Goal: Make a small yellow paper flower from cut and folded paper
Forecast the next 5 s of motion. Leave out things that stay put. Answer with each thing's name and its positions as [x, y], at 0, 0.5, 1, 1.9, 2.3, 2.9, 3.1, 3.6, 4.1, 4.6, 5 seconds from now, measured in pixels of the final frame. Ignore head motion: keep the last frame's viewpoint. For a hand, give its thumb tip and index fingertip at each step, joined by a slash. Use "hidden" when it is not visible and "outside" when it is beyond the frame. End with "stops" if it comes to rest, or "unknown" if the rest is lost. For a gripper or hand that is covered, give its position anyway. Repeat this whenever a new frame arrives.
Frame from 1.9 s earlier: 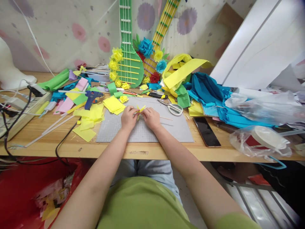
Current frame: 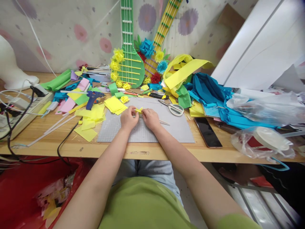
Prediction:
thin wooden skewer: [152, 117] [151, 117] [151, 117] [153, 119] [153, 119] [152, 119] [152, 119] [151, 118] [151, 118] [150, 116] [148, 111]
left hand: [137, 113]/[136, 109] [136, 114]/[135, 108] [136, 113]/[134, 107] [139, 114]/[137, 110] [139, 114]/[137, 111] [137, 111]/[131, 108] [136, 112]/[130, 109] [136, 110]/[129, 110] [137, 114]/[133, 109] [132, 112]/[129, 109] [134, 110]/[132, 106]
right hand: [143, 114]/[141, 113] [142, 115]/[143, 114] [141, 114]/[143, 115] [141, 113]/[146, 115] [142, 112]/[147, 115] [139, 113]/[145, 115] [138, 114]/[144, 115] [140, 113]/[144, 115] [141, 114]/[143, 114] [143, 115]/[145, 115] [149, 112]/[150, 112]

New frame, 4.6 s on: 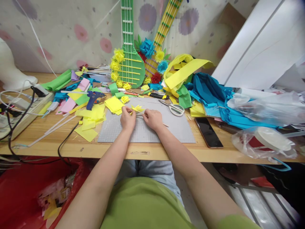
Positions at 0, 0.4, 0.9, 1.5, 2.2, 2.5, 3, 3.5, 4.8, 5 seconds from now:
small yellow paper flower: [137, 109] [140, 110] [143, 110] [143, 109] [145, 109] [144, 110] [142, 110] [140, 110] [142, 111] [143, 111]
thin wooden skewer: [150, 116] [148, 111] [154, 116] [153, 117] [154, 117] [153, 117] [152, 116] [155, 116] [156, 119] [156, 120]
left hand: [133, 112]/[129, 109] [134, 110]/[133, 106] [135, 110]/[134, 106] [139, 115]/[135, 110] [140, 114]/[138, 110] [139, 115]/[141, 109] [139, 112]/[140, 110] [138, 114]/[139, 107] [140, 116]/[141, 113] [139, 116]/[142, 115]
right hand: [143, 115]/[145, 115] [149, 112]/[150, 112] [149, 115]/[149, 114] [148, 115]/[148, 114] [147, 116]/[147, 115] [147, 116]/[147, 116] [144, 112]/[145, 111] [144, 113]/[144, 114] stops

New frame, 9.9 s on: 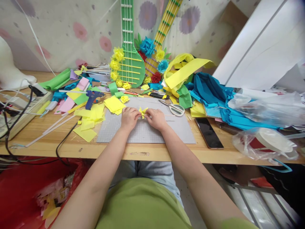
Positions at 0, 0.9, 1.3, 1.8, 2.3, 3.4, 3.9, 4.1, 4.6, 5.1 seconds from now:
left hand: [141, 115]/[141, 115] [139, 117]/[138, 107] [138, 117]/[137, 108] [138, 117]/[138, 111] [139, 115]/[139, 113] [145, 115]/[142, 114] [140, 115]/[140, 114] stops

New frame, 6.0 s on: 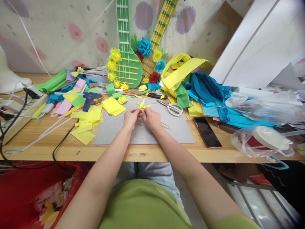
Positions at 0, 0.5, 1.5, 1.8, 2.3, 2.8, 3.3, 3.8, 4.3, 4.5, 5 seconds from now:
thin wooden skewer: [154, 116] [148, 115] [152, 120] [152, 123] [153, 123] [153, 123] [153, 122] [153, 122] [150, 118] [149, 118] [147, 118]
left hand: [141, 109]/[141, 110] [139, 108]/[139, 109] [142, 108]/[141, 109] [143, 109]/[143, 109] [144, 108]/[142, 108] [145, 108]/[143, 108] [145, 107]/[143, 108] [146, 108]/[143, 108] [139, 105]/[137, 106] [137, 105]/[135, 106] [136, 105]/[134, 106]
right hand: [143, 111]/[144, 113] [149, 107]/[151, 106] [145, 108]/[145, 108] [146, 108]/[148, 106] [146, 108]/[148, 106] [147, 108]/[148, 105] [146, 108]/[149, 105] [147, 108]/[149, 106] [143, 113]/[147, 113] [143, 113]/[146, 115] [142, 113]/[144, 117]

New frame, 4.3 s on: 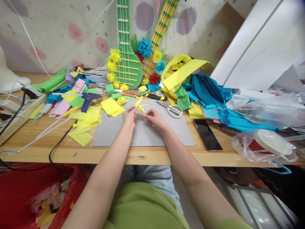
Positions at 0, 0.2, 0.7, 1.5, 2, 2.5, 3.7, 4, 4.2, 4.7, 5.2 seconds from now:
small yellow paper flower: [139, 105] [138, 105] [136, 106] [136, 108] [137, 108] [136, 110] [133, 111] [137, 112] [139, 113] [142, 112] [143, 112]
thin wooden skewer: [149, 120] [148, 120] [146, 119] [146, 120] [147, 120] [146, 119] [147, 108] [146, 109] [145, 110] [146, 111] [144, 111]
left hand: [138, 107]/[136, 107] [136, 106]/[134, 107] [135, 106]/[133, 107] [134, 107]/[134, 109] [135, 108]/[134, 109] [134, 113]/[130, 111] [129, 111]/[127, 109] [135, 112]/[133, 111] [136, 113]/[134, 111] [142, 116]/[139, 111] [142, 119]/[140, 116]
right hand: [143, 114]/[147, 115] [142, 115]/[146, 117] [141, 115]/[143, 118] [142, 115]/[143, 118] [143, 116]/[143, 118] [143, 116]/[143, 117] [149, 111]/[150, 113] [144, 114]/[145, 113] [143, 115]/[143, 113] [147, 114]/[145, 112] [144, 115]/[144, 115]

